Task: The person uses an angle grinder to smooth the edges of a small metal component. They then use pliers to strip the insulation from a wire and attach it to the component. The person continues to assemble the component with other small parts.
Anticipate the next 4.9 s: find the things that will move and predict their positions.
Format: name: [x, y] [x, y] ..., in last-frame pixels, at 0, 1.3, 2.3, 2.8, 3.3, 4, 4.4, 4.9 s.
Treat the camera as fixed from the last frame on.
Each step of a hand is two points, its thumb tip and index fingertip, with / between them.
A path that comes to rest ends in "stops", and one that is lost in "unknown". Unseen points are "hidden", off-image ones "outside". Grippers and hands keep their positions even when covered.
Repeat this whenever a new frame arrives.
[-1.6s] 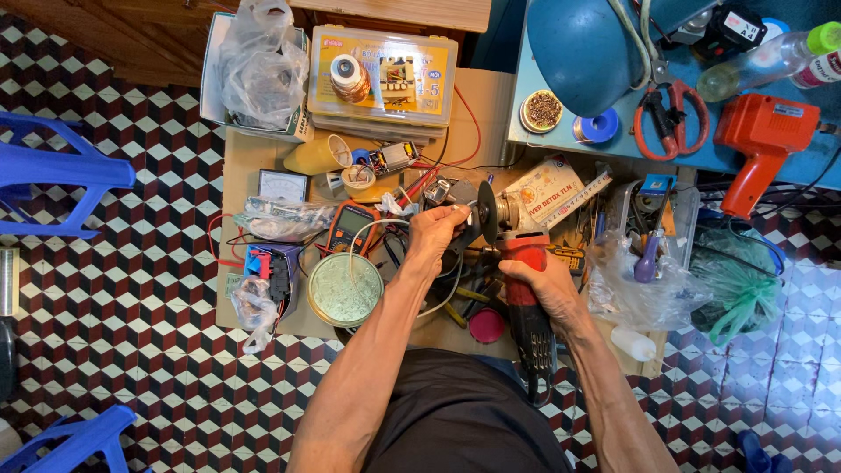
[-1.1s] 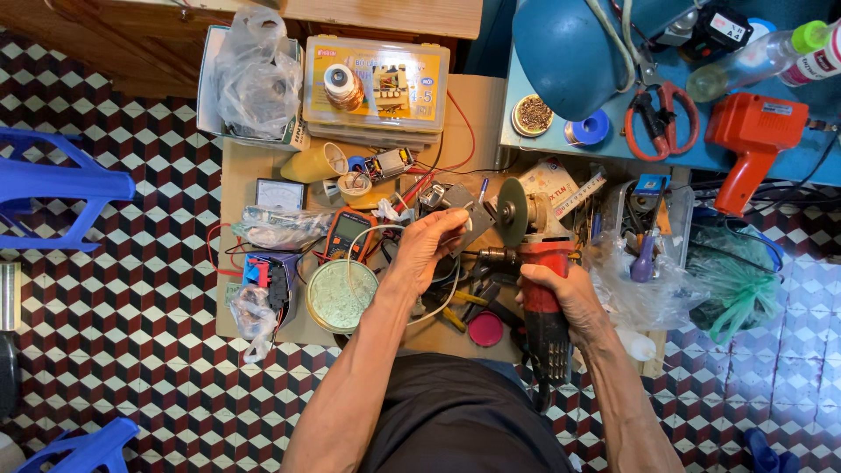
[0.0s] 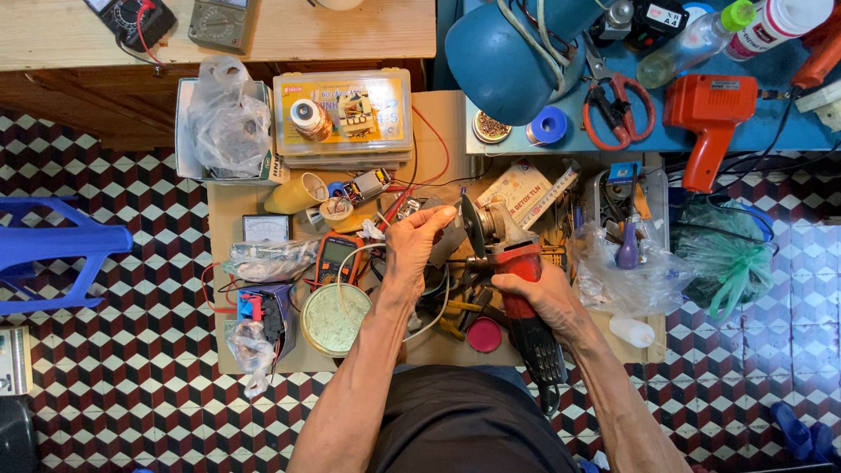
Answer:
left hand: [449, 213]/[449, 213] [444, 217]/[446, 218] [447, 217]/[450, 219] [434, 209]/[436, 209] [437, 216]/[437, 209] [436, 214]/[435, 212] [440, 215]/[431, 204] [437, 214]/[421, 199]
right hand: [499, 279]/[502, 268] [489, 282]/[499, 270] [493, 281]/[499, 267] [499, 282]/[507, 270] [502, 285]/[512, 274] [501, 281]/[509, 274] [492, 278]/[500, 268] [482, 280]/[492, 266]

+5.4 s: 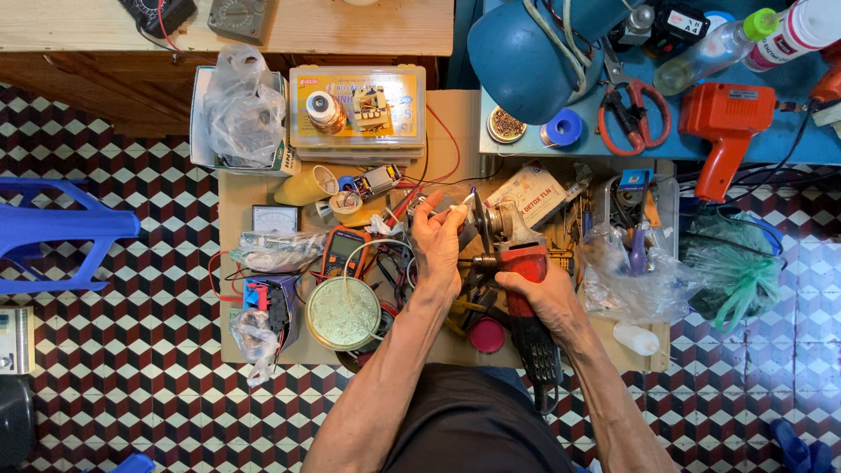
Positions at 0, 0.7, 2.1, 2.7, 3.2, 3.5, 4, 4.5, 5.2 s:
small shiny metal component: [468, 206] [457, 223] [449, 231] [456, 233] stops
left hand: [462, 208]/[440, 194] [451, 223]/[433, 208] [418, 221]/[437, 217] [449, 232]/[450, 222] [454, 233]/[453, 224] [457, 234]/[451, 216] [457, 233]/[453, 216] [457, 232]/[445, 211] [455, 234]/[442, 206]
right hand: [502, 276]/[512, 264] [507, 278]/[516, 266] [508, 285]/[518, 272] [509, 285]/[518, 275] [508, 287]/[519, 275] [504, 291]/[512, 278] [499, 293]/[509, 280] stops

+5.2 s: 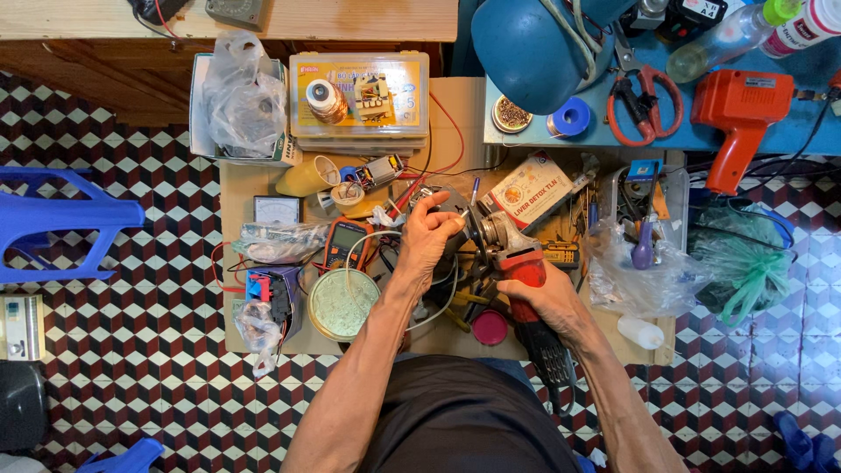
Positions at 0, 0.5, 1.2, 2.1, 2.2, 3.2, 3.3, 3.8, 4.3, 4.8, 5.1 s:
left hand: [461, 223]/[448, 195] [459, 223]/[447, 194] [448, 221]/[436, 199] [448, 217]/[445, 211] [452, 218]/[446, 212] [458, 215]/[444, 195] stops

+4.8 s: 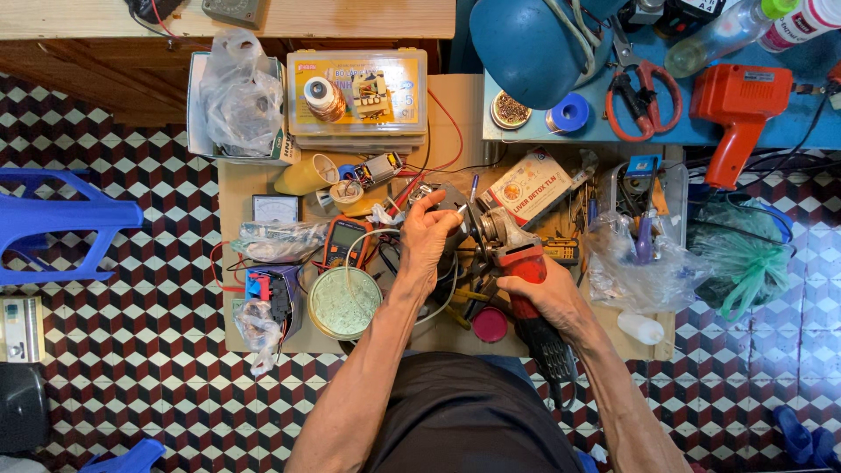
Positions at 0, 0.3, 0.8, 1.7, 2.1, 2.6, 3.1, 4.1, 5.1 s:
left hand: [457, 217]/[442, 195] [457, 219]/[443, 194] [459, 214]/[458, 206] [459, 215]/[451, 200] stops

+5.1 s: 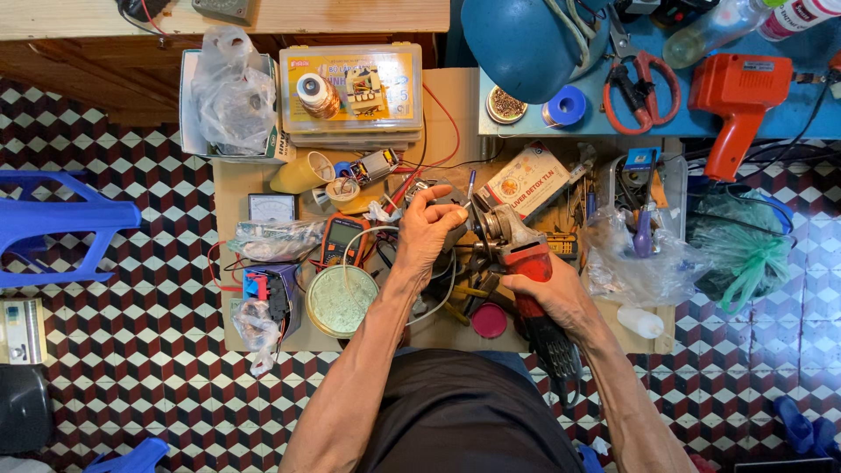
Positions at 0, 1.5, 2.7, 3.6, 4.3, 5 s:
red and black angle grinder: [528, 279] [533, 277] [541, 278] [540, 283] [548, 281] [556, 281]
small shiny metal component: [468, 213] [467, 203] [473, 210] [468, 208] [457, 209] [439, 226]
left hand: [462, 214]/[449, 190] [458, 203]/[446, 178] [471, 210]/[459, 181] [465, 210]/[450, 180] [451, 212]/[443, 182] [433, 225]/[427, 206]
right hand: [507, 280]/[517, 261] [512, 278]/[521, 262] [517, 282]/[529, 264] [519, 285]/[527, 268] [527, 281]/[537, 267] [537, 281]/[541, 271]

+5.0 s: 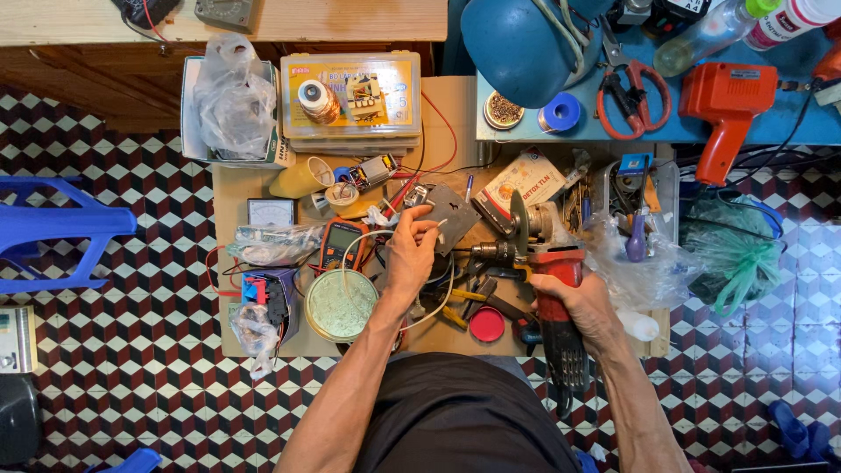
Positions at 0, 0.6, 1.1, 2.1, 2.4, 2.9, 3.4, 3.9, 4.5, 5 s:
red and black angle grinder: [556, 282] [570, 278] [584, 290] [593, 362] [576, 377] [603, 376] [689, 444] outside [794, 455] [786, 443]
small shiny metal component: [439, 230] [436, 226] [416, 237] stops
left hand: [434, 228]/[428, 210] [427, 230]/[424, 213] [498, 360]/[510, 312] [517, 463]/[539, 390] [536, 472]/[543, 443] [553, 444]/[538, 387] [550, 449]/[561, 403] [658, 418]/[662, 380] [702, 374]/[710, 347] [695, 372]/[698, 336]
right hand: [537, 282]/[541, 273] [557, 268]/[554, 269] [577, 269]/[574, 262] [599, 351]/[591, 335] [592, 370]/[572, 345] [564, 371]/[584, 368] [646, 436]/[683, 434] outside [763, 453]/[789, 446] [761, 445]/[779, 435]

